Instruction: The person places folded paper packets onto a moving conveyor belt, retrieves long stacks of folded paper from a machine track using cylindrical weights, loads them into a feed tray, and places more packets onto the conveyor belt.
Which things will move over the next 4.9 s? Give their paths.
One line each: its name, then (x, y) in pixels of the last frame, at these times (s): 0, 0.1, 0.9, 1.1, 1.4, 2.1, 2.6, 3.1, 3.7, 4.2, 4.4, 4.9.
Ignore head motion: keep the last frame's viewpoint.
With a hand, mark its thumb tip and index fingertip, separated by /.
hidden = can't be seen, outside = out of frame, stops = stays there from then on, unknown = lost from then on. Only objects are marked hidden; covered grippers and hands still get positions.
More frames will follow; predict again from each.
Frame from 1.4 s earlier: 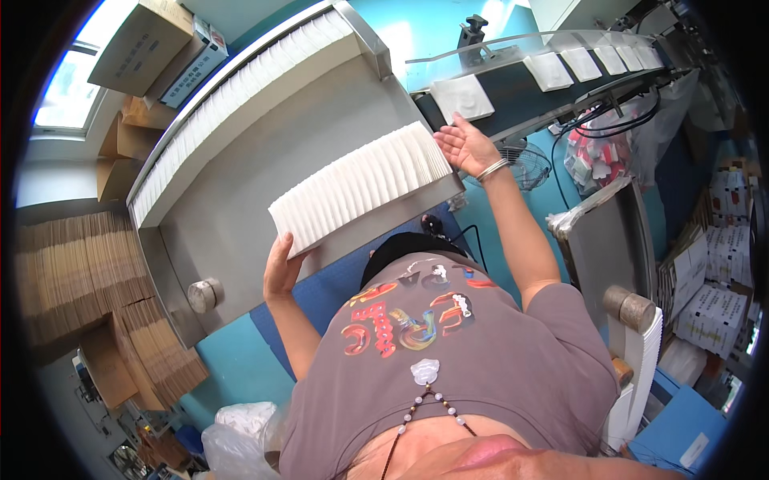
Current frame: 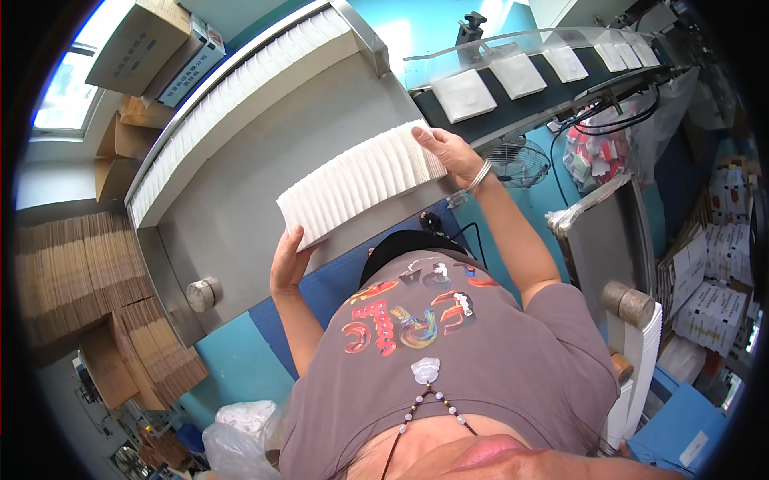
stack of cream folded paper: (361, 184) (361, 181) (364, 180) (366, 181) (370, 177) (379, 174) (377, 175) (380, 173) (378, 172) (379, 171) (383, 171) (389, 168)
folded paper packet: hidden hidden (429, 131) (446, 115) (475, 92) hidden hidden hidden hidden hidden hidden hidden
folded paper packet: hidden hidden hidden hidden hidden hidden (452, 115) (463, 97) hidden hidden hidden hidden
left hand: (296, 225)/(306, 211) (297, 224)/(306, 211) (309, 217)/(317, 205) (314, 218)/(319, 203) (318, 215)/(323, 200) (325, 210)/(330, 196) (328, 208)/(333, 194) (332, 205)/(337, 192) (337, 198)/(340, 191) (345, 194)/(347, 187) (344, 195)/(346, 187) (355, 191)/(352, 182)
right hand: (420, 127)/(411, 139) (416, 128)/(413, 137) (418, 134)/(416, 139) (455, 111)/(444, 121) (418, 126)/(413, 135) (451, 107)/(432, 121) (460, 107)/(448, 117) (422, 127)/(412, 134) (436, 122)/(433, 129) (415, 126)/(410, 139) (422, 126)/(412, 138) (434, 118)/(418, 133)

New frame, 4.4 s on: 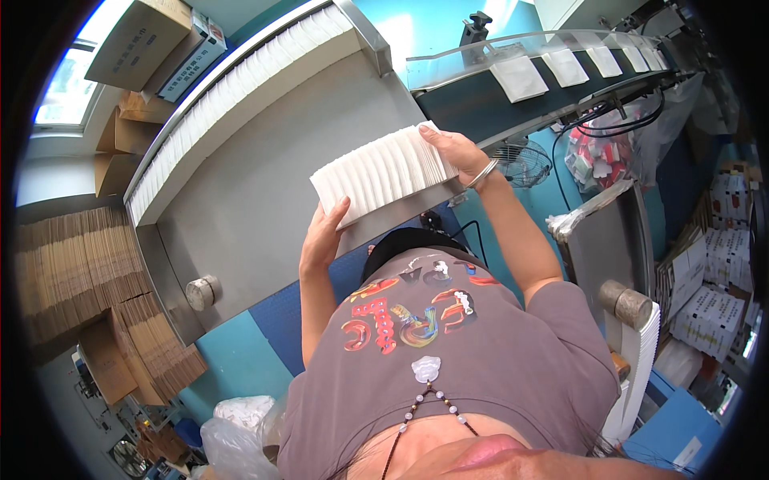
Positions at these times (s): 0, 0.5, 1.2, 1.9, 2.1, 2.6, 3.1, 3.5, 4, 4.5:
stack of cream folded paper: (382, 173) (388, 169) (390, 169) (391, 166) (387, 168) (384, 170) (395, 165) stops
folded paper packet: hidden hidden (458, 100) (506, 83) hidden hidden hidden hidden hidden hidden
left hand: (343, 197)/(345, 188) (354, 194)/(350, 183) (357, 193)/(354, 182) (362, 191)/(357, 179) (364, 191)/(359, 178) (364, 192)/(360, 180) (376, 186)/(371, 175) (379, 186)/(372, 175) (385, 186)/(375, 173) (386, 183)/(378, 171)
right hand: (422, 128)/(412, 139) (435, 120)/(419, 135) (469, 104)/(449, 117) (453, 114)/(437, 125) (421, 125)/(411, 136) (422, 139)/(428, 141) (419, 127)/(412, 137) (452, 112)/(439, 124) (429, 125)/(423, 129) (425, 125)/(411, 141)

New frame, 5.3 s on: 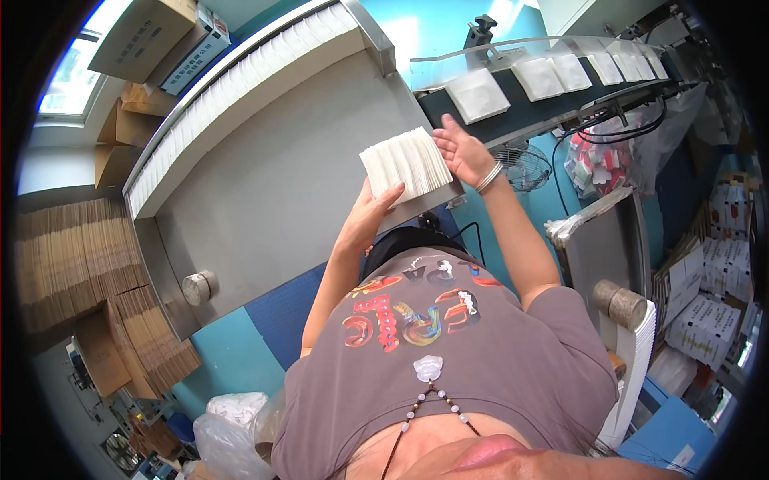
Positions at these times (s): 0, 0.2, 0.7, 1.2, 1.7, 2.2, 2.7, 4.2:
folded paper packet: hidden hidden hidden (440, 138) (451, 104) hidden hidden hidden
left hand: (398, 182)/(387, 170) (403, 181)/(391, 169) (399, 176)/(390, 167) (400, 172)/(394, 164) (406, 166)/(401, 161) (393, 170)/(396, 163) (390, 163)/(394, 158) (445, 176)/(435, 145)
right hand: (446, 118)/(428, 136) (417, 132)/(410, 145) (448, 119)/(436, 131) (449, 121)/(443, 123) (402, 142)/(404, 142) (410, 161)/(417, 159) (451, 117)/(440, 127) (482, 113)/(493, 107)

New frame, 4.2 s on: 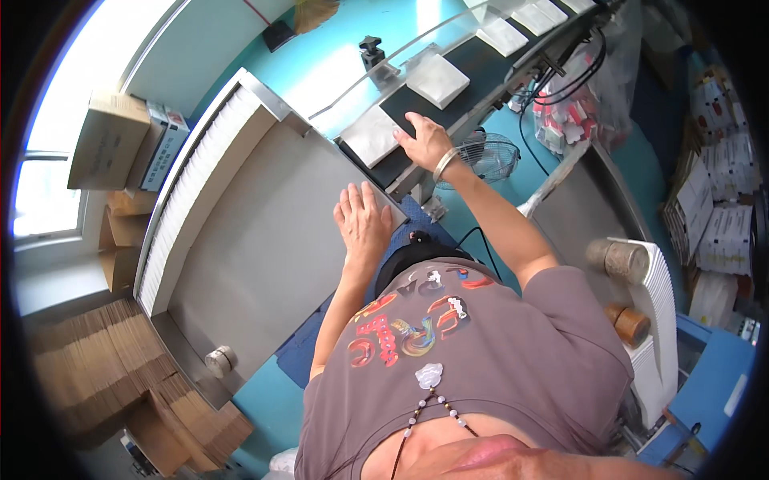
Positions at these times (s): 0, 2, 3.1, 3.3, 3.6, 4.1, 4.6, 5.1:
long stack of white folded paper: hidden (652, 297) (611, 212) (618, 217) (615, 184) (617, 183) (621, 220) (626, 225)
pale cylindrical weight: (619, 259) (619, 259) (619, 259) (616, 285) (686, 310) (641, 306) (661, 326) (661, 326)
left hand: (385, 207)/(365, 184) (638, 248)/(624, 235) (604, 221)/(608, 192) (601, 301)/(623, 275) (673, 315)/(695, 311) (641, 322)/(647, 323) (674, 241)/(683, 225) (590, 196)/(580, 139)
right hand: (397, 134)/(409, 121) (669, 336)/(668, 336) (653, 260)/(636, 260) (657, 262)/(639, 260) (644, 256)/(637, 246) (630, 243)/(628, 236) (649, 258)/(634, 254) (660, 276)/(650, 270)

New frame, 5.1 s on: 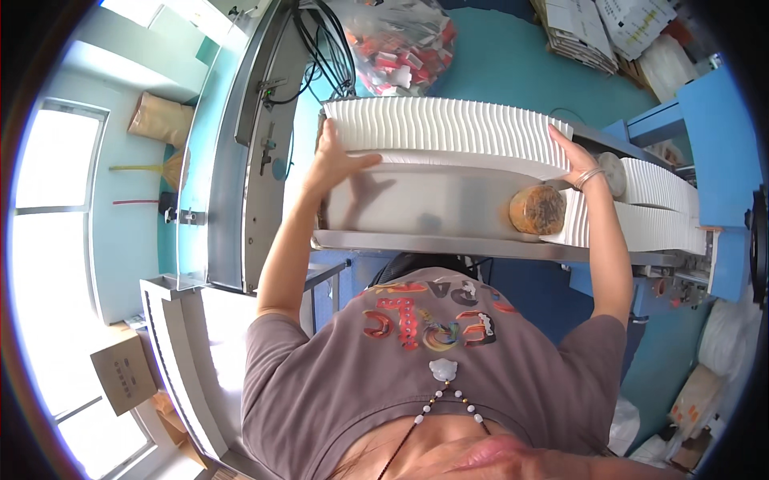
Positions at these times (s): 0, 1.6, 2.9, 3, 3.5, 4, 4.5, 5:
long stack of white folded paper: (445, 130) (247, 353) (251, 363) (252, 363) (252, 355) stops
left hand: (371, 154)/(325, 120) (243, 406)/(246, 396) (256, 424)/(260, 418) stops
right hand: (548, 127)/(536, 132) (235, 328)/(251, 303) (225, 302)/(236, 300) (223, 298)/(234, 300) (221, 272)/(238, 274) (224, 257)/(239, 266) (226, 281)/(238, 286) (221, 280)/(236, 283)

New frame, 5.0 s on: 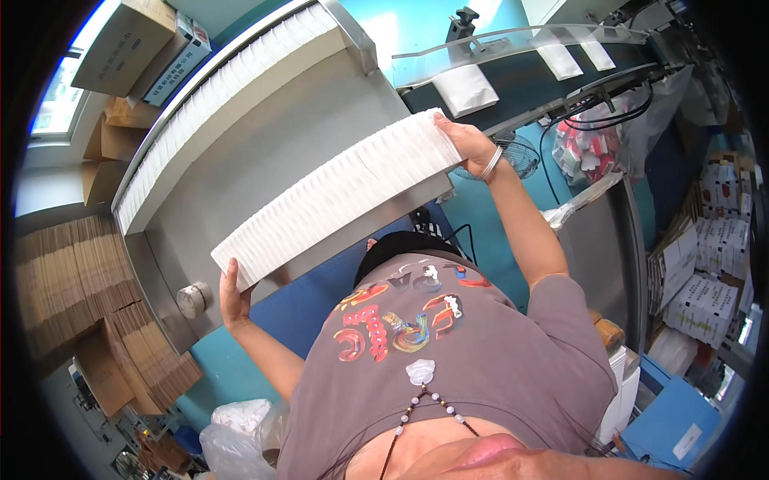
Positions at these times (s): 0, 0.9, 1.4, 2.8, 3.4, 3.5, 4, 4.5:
folded paper packet: hidden (440, 104) (505, 76) hidden hidden hidden hidden hidden
left hand: (231, 260)/(236, 252) (236, 259)/(241, 250) (239, 257)/(244, 248) (249, 249)/(252, 240) (253, 247)/(255, 238) (253, 246)/(255, 238) (256, 245)/(258, 236) (261, 240)/(262, 230)
right hand: (434, 116)/(424, 132) (449, 111)/(437, 121) (440, 117)/(432, 122) (440, 112)/(424, 123) (438, 112)/(425, 127) (428, 118)/(416, 131) (436, 111)/(423, 127) (415, 146)/(411, 145)

